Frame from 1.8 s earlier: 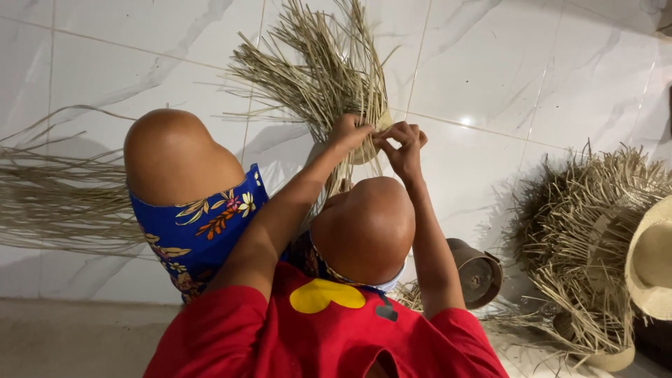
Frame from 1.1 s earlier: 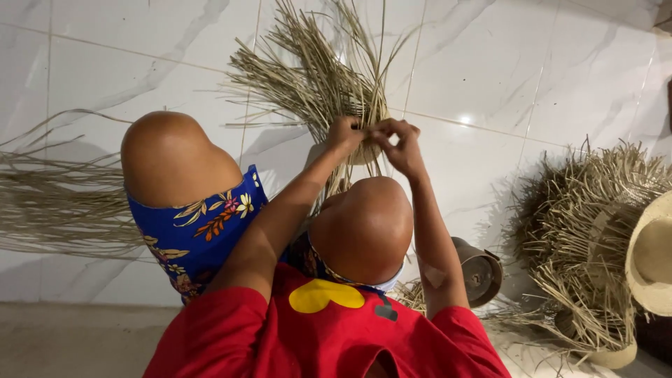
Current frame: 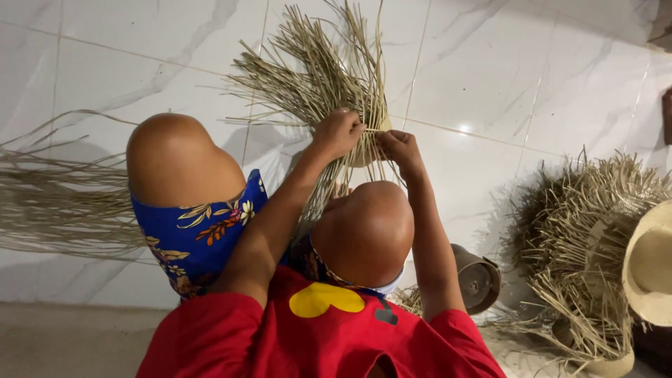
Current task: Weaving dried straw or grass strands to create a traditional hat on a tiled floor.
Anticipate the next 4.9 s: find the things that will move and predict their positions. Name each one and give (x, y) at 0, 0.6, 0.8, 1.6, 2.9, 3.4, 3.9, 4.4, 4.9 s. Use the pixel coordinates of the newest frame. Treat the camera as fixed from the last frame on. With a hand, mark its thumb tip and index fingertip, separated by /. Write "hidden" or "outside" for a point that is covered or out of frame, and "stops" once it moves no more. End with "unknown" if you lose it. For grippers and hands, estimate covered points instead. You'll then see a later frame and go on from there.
small partly woven straw hat with loose strands: (344, 100) (343, 98) (342, 99) (365, 70) (415, 69) (404, 67) (402, 72) stops
left hand: (362, 123)/(349, 134) (350, 128)/(351, 132) (352, 129)/(350, 136) (396, 101)/(388, 111) (402, 110)/(402, 97) (395, 99)/(397, 98) (401, 106)/(401, 103) (403, 107)/(404, 106) (404, 110)/(403, 110)
right hand: (380, 133)/(380, 143) (388, 128)/(380, 137) (368, 152)/(365, 128) (400, 109)/(409, 105) (414, 106)/(423, 101) (415, 105)/(421, 104) (409, 104)/(417, 102) (417, 98)/(423, 102) (419, 105)/(421, 107)

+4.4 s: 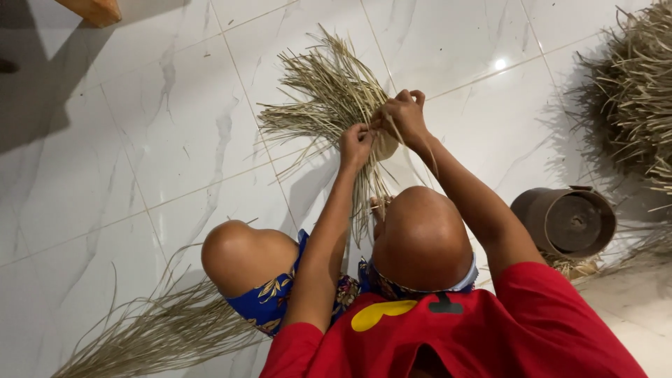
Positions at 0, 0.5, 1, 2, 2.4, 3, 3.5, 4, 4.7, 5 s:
left hand: (370, 132)/(372, 129) (370, 134)/(371, 134) (370, 135)/(371, 139) (369, 134)/(368, 139) (374, 138)/(373, 142) (373, 131)/(370, 137) (379, 133)/(370, 133) (375, 130)/(371, 138) (377, 141)/(369, 146) (366, 140)/(359, 142)
right hand: (374, 119)/(381, 118) (378, 124)/(379, 125) (382, 134)/(386, 133) (381, 135)/(384, 129) (377, 124)/(381, 122) (375, 155)/(377, 149) (386, 134)/(383, 130) (377, 138)/(375, 132) (384, 136)/(387, 148) (382, 135)/(382, 142)

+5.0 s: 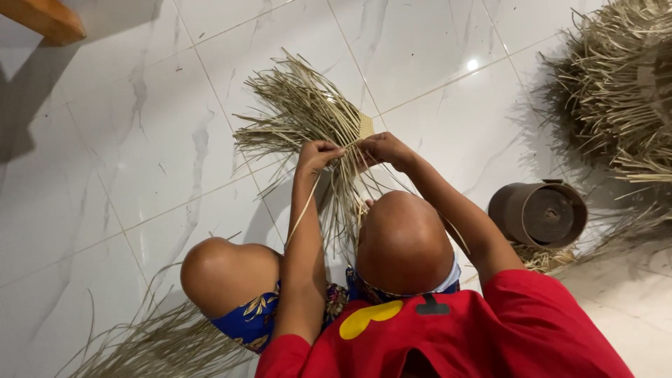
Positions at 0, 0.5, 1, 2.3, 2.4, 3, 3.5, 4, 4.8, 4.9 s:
small partly woven straw hat with loose strands: (328, 124) (327, 120) (310, 135) (320, 166) (321, 160) (316, 147) (322, 139) (321, 138) (317, 142) (315, 142)
left hand: (343, 150)/(337, 152) (342, 147)/(340, 145) (329, 162)/(330, 159) (353, 179)/(343, 186) (356, 176)/(354, 179) (353, 154)/(356, 152) (362, 153)/(364, 150) (359, 150)/(359, 154) stops
right hand: (358, 144)/(359, 152) (359, 135)/(358, 145) (346, 150)/(342, 152) (347, 182)/(354, 180) (346, 179)/(355, 177) (347, 174)/(351, 169) (353, 155)/(358, 148) (359, 144)/(362, 139) (356, 159)/(358, 157) (355, 167)/(359, 165)

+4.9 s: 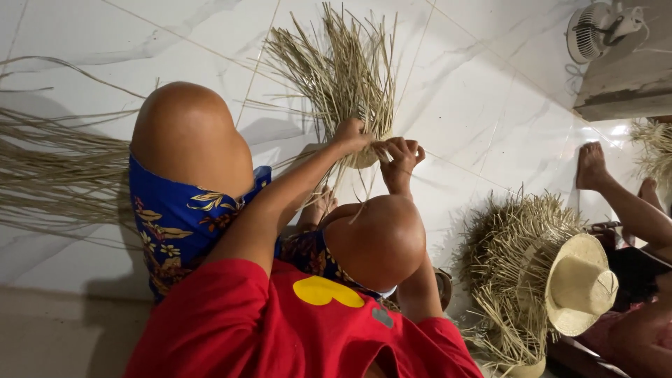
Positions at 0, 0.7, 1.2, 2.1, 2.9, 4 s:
left hand: (367, 136)/(358, 138) (367, 139)/(361, 140) (366, 138)/(357, 138) (368, 139)/(360, 141) (373, 141)/(368, 134) (357, 135)/(344, 143)
right hand: (371, 148)/(378, 150) (376, 145)/(379, 149) (372, 151)/(374, 149) (378, 150)/(382, 144) (373, 173)/(370, 168) (387, 144)/(380, 161)

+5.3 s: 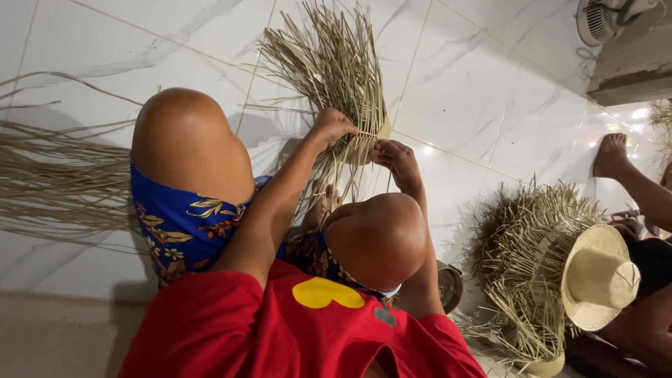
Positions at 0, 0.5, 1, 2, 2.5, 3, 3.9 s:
left hand: (354, 128)/(350, 133) (351, 135)/(355, 136) (354, 128)/(356, 125) (360, 127)/(359, 131) (361, 126)/(364, 127) (364, 130)/(365, 131) (368, 132)/(361, 138)
right hand: (383, 142)/(378, 147) (399, 134)/(386, 142) (371, 127)/(370, 124) (356, 127)/(374, 127) (362, 138)/(363, 136) (366, 137)/(375, 136) (374, 138)/(381, 137)

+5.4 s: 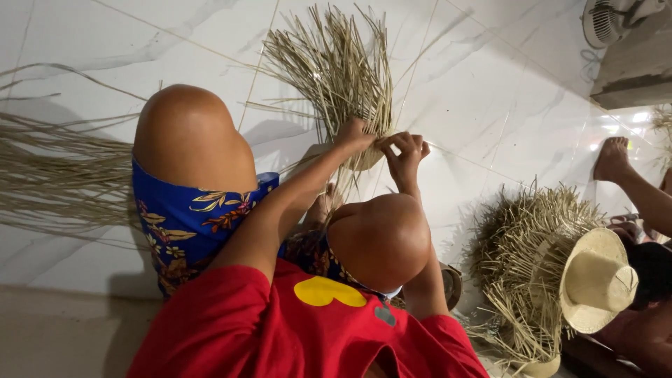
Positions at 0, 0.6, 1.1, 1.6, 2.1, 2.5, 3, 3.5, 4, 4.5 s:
left hand: (369, 136)/(360, 137) (376, 137)/(366, 142) (372, 132)/(360, 136) (382, 143)/(374, 140) (370, 138)/(355, 140) (339, 136)/(332, 142) (372, 128)/(358, 134) (365, 143)/(365, 142) (362, 136)/(364, 136) (363, 138)/(364, 137)
right hand: (376, 144)/(381, 145) (381, 132)/(384, 128) (363, 158)/(370, 154) (387, 146)/(387, 139) (366, 148)/(368, 140) (394, 146)/(389, 163) (387, 145)/(383, 152) (393, 145)/(389, 151) (378, 153)/(373, 132) (370, 135)/(383, 132)

